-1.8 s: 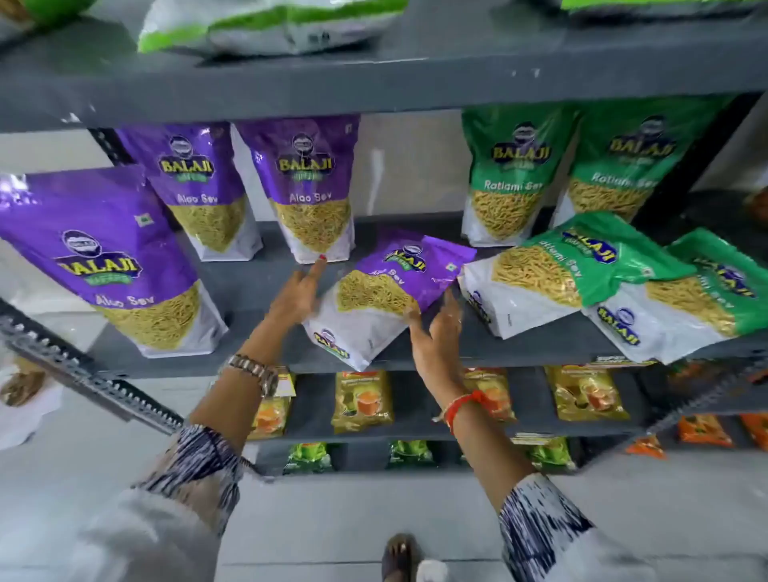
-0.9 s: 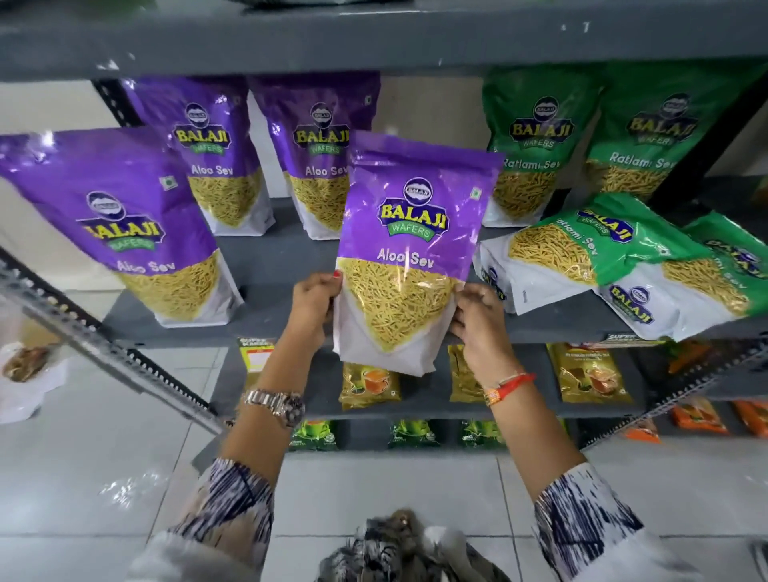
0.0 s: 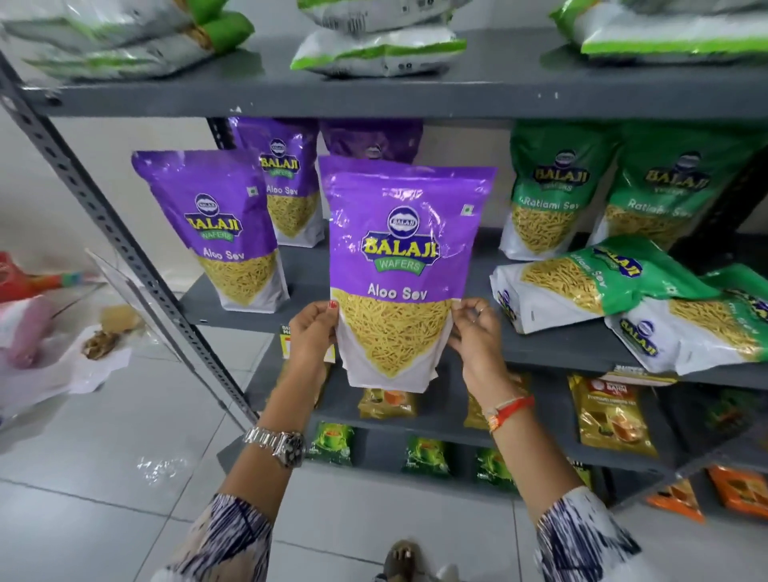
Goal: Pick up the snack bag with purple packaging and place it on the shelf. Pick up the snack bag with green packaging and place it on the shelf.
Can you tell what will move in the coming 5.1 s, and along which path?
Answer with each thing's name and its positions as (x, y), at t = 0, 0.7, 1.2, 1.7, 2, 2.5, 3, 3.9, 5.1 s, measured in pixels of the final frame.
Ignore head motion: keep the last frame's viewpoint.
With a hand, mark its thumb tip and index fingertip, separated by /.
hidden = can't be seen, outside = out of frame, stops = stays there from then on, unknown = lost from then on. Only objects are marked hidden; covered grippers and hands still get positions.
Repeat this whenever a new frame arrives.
purple Balaji Aloo Sev bag: (398, 274) (340, 239) (332, 243) stops
green Balaji Ratlami Sev bag: (588, 284) (588, 284) (588, 284) (573, 286) (572, 286) (585, 304) (640, 306) (566, 243) (557, 234)
left hand: (334, 311)/(343, 314) (297, 271)/(298, 267) (392, 278)/(383, 272) (552, 253)/(539, 273) (552, 257)/(543, 263) (539, 300)/(546, 302) (554, 324)/(580, 344) (516, 258)/(515, 256) (691, 284)/(659, 279)
right hand: (454, 304)/(455, 307) (387, 253)/(385, 256) (493, 277)/(500, 271) (596, 306)/(594, 308) (605, 313)/(607, 307) (659, 320)/(653, 322) (746, 340)/(755, 345) (631, 256)/(633, 255) (756, 355)/(736, 363)

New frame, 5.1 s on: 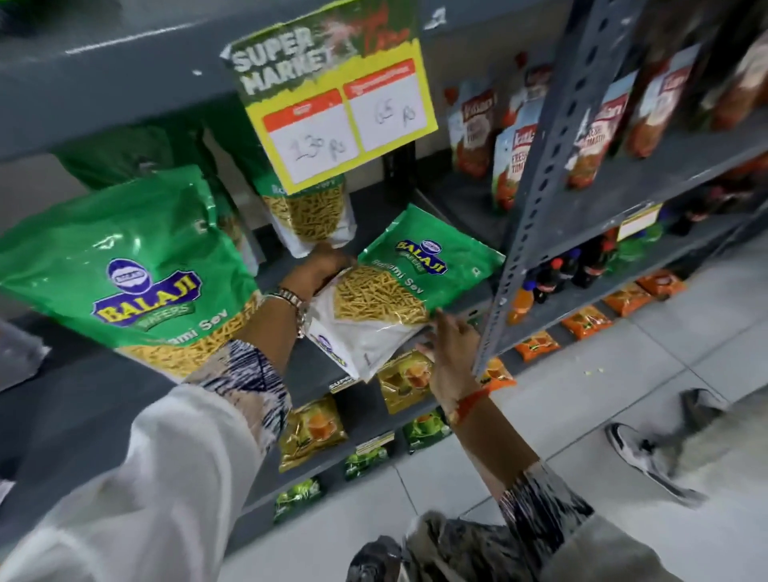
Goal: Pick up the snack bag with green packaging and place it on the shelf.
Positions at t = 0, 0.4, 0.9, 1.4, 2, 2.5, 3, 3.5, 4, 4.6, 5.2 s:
green Balaji Ratlami Sev bag: (150, 288) (150, 288) (150, 288) (150, 288) (150, 288) (150, 288) (150, 288) (150, 288) (150, 288) (175, 298) (184, 311)
green Balaji Ratlami Sev bag: (396, 288) (400, 297) (397, 355) (363, 432) (375, 303) (362, 241) (360, 247) (355, 254) (355, 247) stops
left hand: (367, 261)/(351, 258) (358, 278)/(353, 281) (320, 401)/(323, 382) (249, 493)/(257, 489) (301, 356)/(305, 341) (304, 285)/(301, 274) (328, 299)/(326, 282) (325, 305)/(321, 288) (280, 365)/(277, 351) (118, 345)/(152, 332) (164, 358)/(159, 340)
right hand: (437, 311)/(433, 319) (441, 319)/(432, 324) (471, 368)/(470, 370) (473, 450)/(470, 457) (447, 303)/(441, 291) (418, 234)/(417, 228) (412, 250)/(391, 248) (410, 252)/(390, 252) (398, 318)/(399, 310) (247, 299)/(242, 290) (223, 326)/(249, 307)

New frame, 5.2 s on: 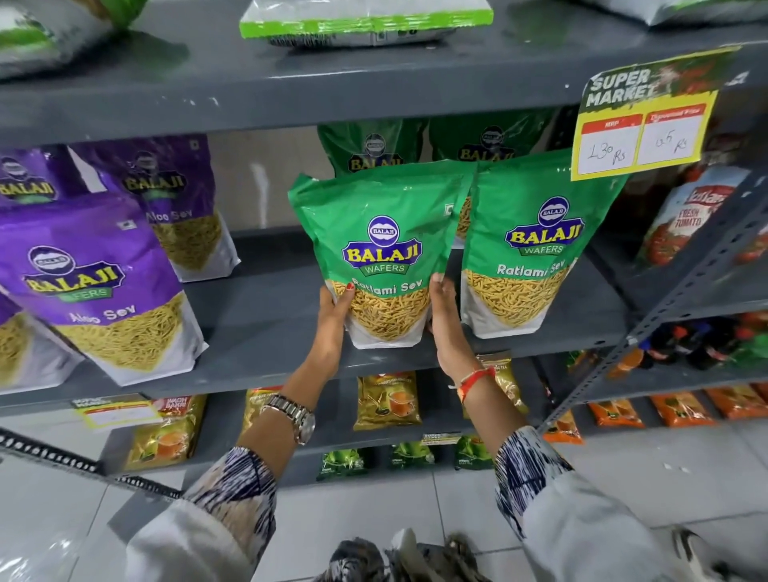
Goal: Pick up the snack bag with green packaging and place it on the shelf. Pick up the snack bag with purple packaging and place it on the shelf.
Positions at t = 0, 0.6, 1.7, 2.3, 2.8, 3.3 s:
purple Balaji Aloo Sev bag: (98, 292) (98, 292) (114, 281) (112, 284) (121, 286) (121, 286)
green Balaji Ratlami Sev bag: (384, 256) (380, 276) stops
purple Balaji Aloo Sev bag: (24, 348) (24, 348) (24, 348) (24, 348) (24, 348) outside
left hand: (353, 287)/(347, 274) (256, 356)/(235, 345) (66, 312)/(88, 307) (60, 332)/(74, 320) outside outside
right hand: (434, 272)/(423, 270) (364, 350)/(354, 348) (156, 297)/(158, 293) (155, 309)/(187, 297) outside/(21, 342) outside/(27, 315)

